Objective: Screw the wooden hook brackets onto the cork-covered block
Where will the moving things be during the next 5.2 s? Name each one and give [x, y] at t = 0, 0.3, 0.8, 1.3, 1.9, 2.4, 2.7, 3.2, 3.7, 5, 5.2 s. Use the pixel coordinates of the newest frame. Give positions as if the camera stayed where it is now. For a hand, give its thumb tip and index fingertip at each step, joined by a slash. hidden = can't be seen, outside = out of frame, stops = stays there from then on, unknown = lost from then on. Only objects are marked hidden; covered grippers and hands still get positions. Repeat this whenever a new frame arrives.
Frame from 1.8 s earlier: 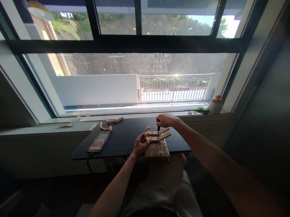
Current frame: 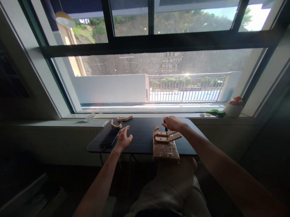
left hand: [132, 136]/[130, 127] [113, 137]/[113, 131] [138, 132]/[139, 128] [159, 142]/[157, 134] [159, 142]/[159, 138] stops

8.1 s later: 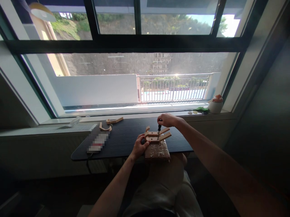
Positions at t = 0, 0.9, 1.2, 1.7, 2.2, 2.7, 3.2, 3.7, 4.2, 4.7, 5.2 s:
left hand: [149, 141]/[149, 137] [149, 141]/[149, 137] [149, 141]/[149, 136] [149, 141]/[148, 136] [148, 140]/[149, 135] [161, 150]/[160, 142] [158, 140]/[158, 138] [157, 139]/[157, 140] [151, 138]/[148, 131] [147, 140]/[145, 135] [147, 139]/[146, 134]

